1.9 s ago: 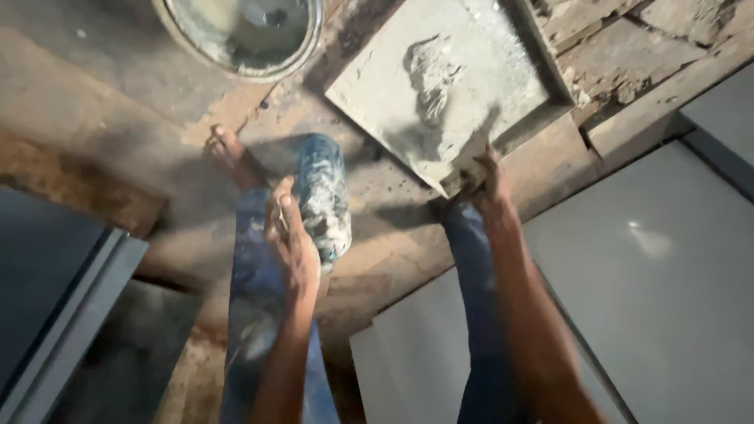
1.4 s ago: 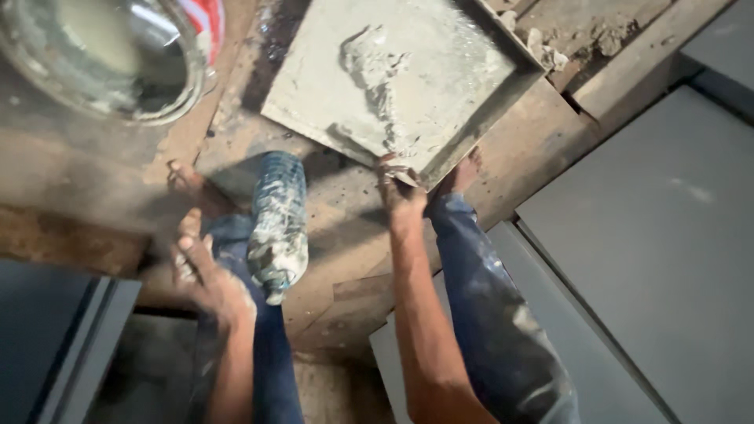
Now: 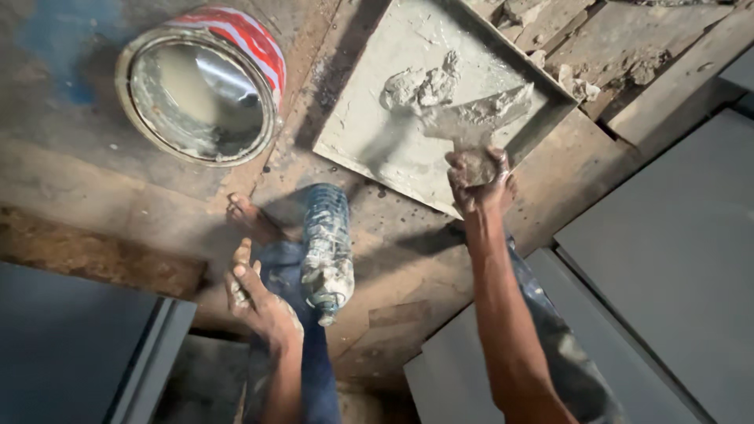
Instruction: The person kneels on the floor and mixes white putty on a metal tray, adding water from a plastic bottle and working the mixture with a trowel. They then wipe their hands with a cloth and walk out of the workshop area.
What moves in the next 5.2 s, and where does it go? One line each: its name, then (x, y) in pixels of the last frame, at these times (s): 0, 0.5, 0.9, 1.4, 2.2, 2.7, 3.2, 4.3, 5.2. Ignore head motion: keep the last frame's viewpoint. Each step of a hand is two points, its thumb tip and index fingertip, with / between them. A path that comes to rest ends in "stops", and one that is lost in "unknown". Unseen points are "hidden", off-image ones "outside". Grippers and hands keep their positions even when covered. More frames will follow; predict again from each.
flat metal putty scraper: (476, 122) (443, 127) (445, 123) (474, 79) (466, 165) (441, 81) (416, 93) (455, 86) (484, 55)
lump of white putty: (422, 90) (421, 85) (418, 80) (423, 119) (412, 116) (408, 95) (421, 84) (449, 41) (454, 31)
left hand: (238, 264)/(249, 244) (225, 274)/(237, 250) (231, 278)/(244, 253) (246, 269)/(256, 247) (247, 264)/(258, 241) (249, 263)/(260, 240) (246, 265)/(260, 242) (246, 272)/(257, 249) (243, 264)/(255, 242)
right hand: (488, 141)/(474, 133) (444, 159)/(428, 129) (441, 154)/(429, 123) (476, 84)/(483, 93) (474, 155)/(466, 160) (451, 96)/(446, 63) (401, 140)/(382, 130) (429, 128)/(444, 95) (468, 65)/(480, 76)

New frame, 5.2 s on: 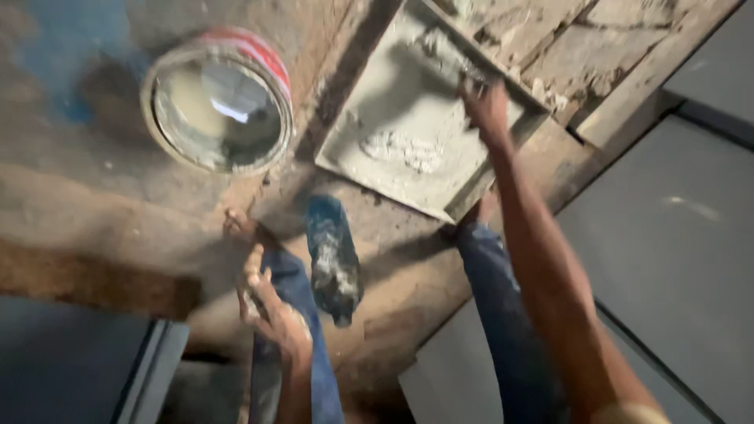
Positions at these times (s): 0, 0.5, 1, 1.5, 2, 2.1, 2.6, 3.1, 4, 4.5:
flat metal putty scraper: (464, 73) (452, 52) (410, 144) (427, 128) (403, 128) (416, 147) (435, 161) (433, 125) (469, 165) (410, 99)
lump of white putty: (438, 52) (422, 62) (378, 128) (378, 119) (383, 107) (384, 107) (383, 109) (389, 109) (395, 108) (383, 101)
left hand: (253, 275)/(262, 253) (251, 277)/(259, 256) (261, 267)/(265, 247) (268, 277)/(270, 258) (265, 294)/(263, 270) (263, 293)/(264, 272) (262, 290)/(264, 269) (257, 301)/(259, 273) (288, 276)/(287, 256) (283, 275)/(285, 255)
right hand: (450, 82)/(460, 92) (452, 61)/(462, 57) (425, 157)/(429, 138) (437, 111)/(423, 118) (412, 177)/(396, 155) (426, 173)/(399, 159) (445, 181)/(414, 160) (448, 157)/(417, 133) (480, 165)/(471, 169) (446, 104)/(426, 109)

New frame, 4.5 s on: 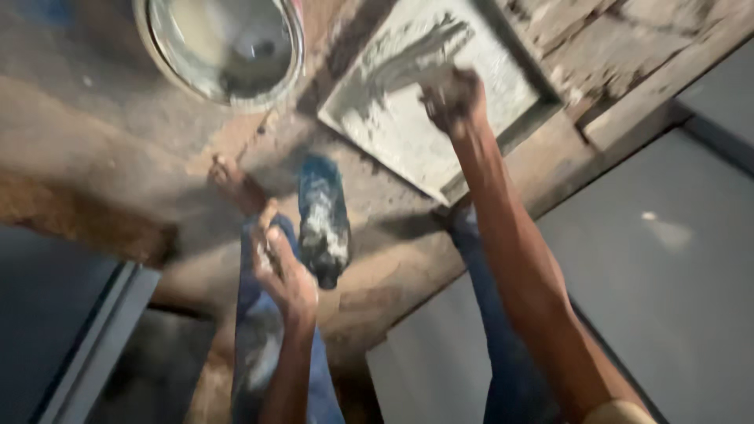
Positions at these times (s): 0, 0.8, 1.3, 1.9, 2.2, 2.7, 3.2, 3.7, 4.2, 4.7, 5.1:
flat metal putty scraper: (426, 66) (417, 77) (419, 106) (441, 126) (421, 107) (444, 130) (421, 64) (415, 65) (415, 54) (435, 99) (471, 141)
lump of white putty: (398, 64) (395, 70) (402, 70) (409, 71) (406, 68) (410, 66) (404, 56) (396, 70) (398, 66) (397, 82) (405, 79)
left hand: (272, 226)/(275, 207) (258, 241)/(262, 217) (254, 239)/(258, 215) (257, 243)/(260, 215) (257, 243)/(261, 216) (266, 239)/(271, 213) (260, 241)/(266, 212) (259, 248)/(268, 214) (260, 251)/(270, 220) (270, 251)/(278, 225) (286, 230)/(291, 202)
right hand: (464, 77)/(441, 80) (428, 129)/(405, 96) (430, 136)/(405, 100) (454, 152)/(424, 125) (434, 133)/(404, 97) (457, 152)/(440, 125) (434, 96)/(425, 72) (435, 122)/(414, 83) (439, 110)/(406, 81) (428, 115)/(408, 91) (481, 130)/(477, 113)

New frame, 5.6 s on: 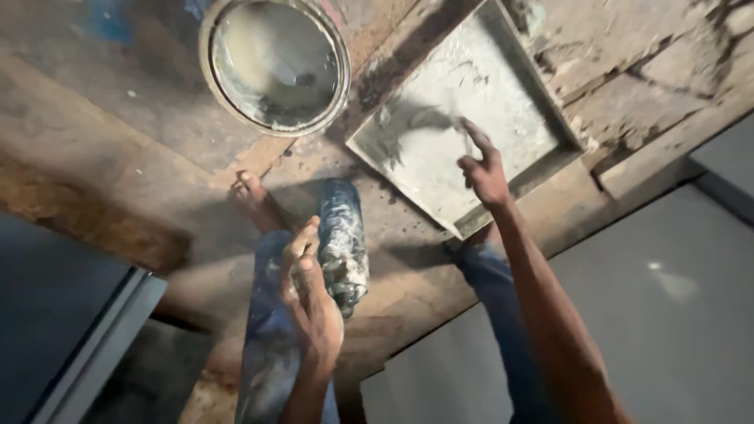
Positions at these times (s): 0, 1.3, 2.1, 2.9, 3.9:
flat metal putty scraper: (462, 125) (457, 136) (531, 192) hidden hidden
lump of white putty: (424, 113) (430, 110) (537, 178) hidden hidden
left hand: (307, 257)/(314, 229) (292, 255)/(300, 228) (302, 290)/(293, 258) outside unknown
right hand: (457, 153)/(454, 111) (467, 177)/(443, 147) (539, 244)/(524, 202) unknown

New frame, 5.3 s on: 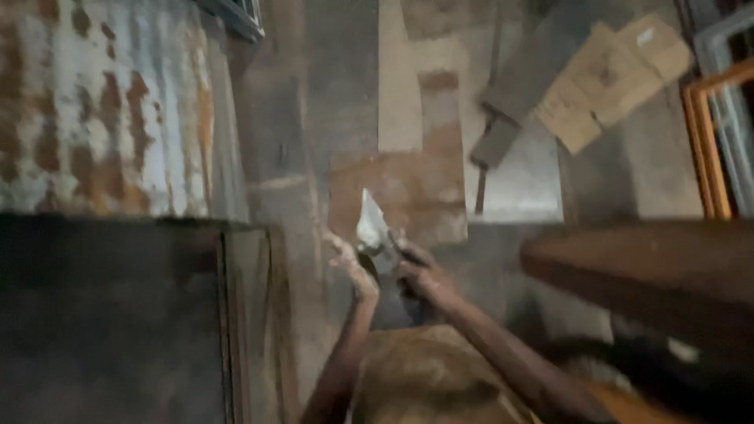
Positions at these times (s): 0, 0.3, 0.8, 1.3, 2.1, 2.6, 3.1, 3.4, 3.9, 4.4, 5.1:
flat metal putty scraper: (379, 233) (371, 109) outside outside outside outside outside outside outside outside outside
lump of white putty: (370, 224) (348, 130) outside outside outside outside outside outside outside outside outside
left hand: (332, 250)/(349, 243) (349, 151)/(373, 155) outside outside outside outside outside outside outside outside outside
right hand: (404, 278)/(395, 257) (382, 137)/(377, 122) outside outside outside outside outside outside outside outside outside

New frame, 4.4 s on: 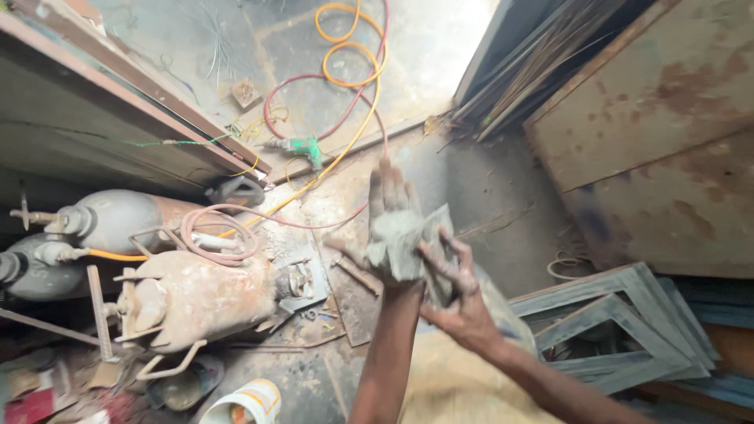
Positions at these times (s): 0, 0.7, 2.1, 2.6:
flat metal putty scraper: (438, 250) outside outside outside
lump of white putty: (398, 240) outside outside outside
left hand: (321, 248)/(373, 171) outside outside outside
right hand: (415, 311)/(417, 250) outside outside outside

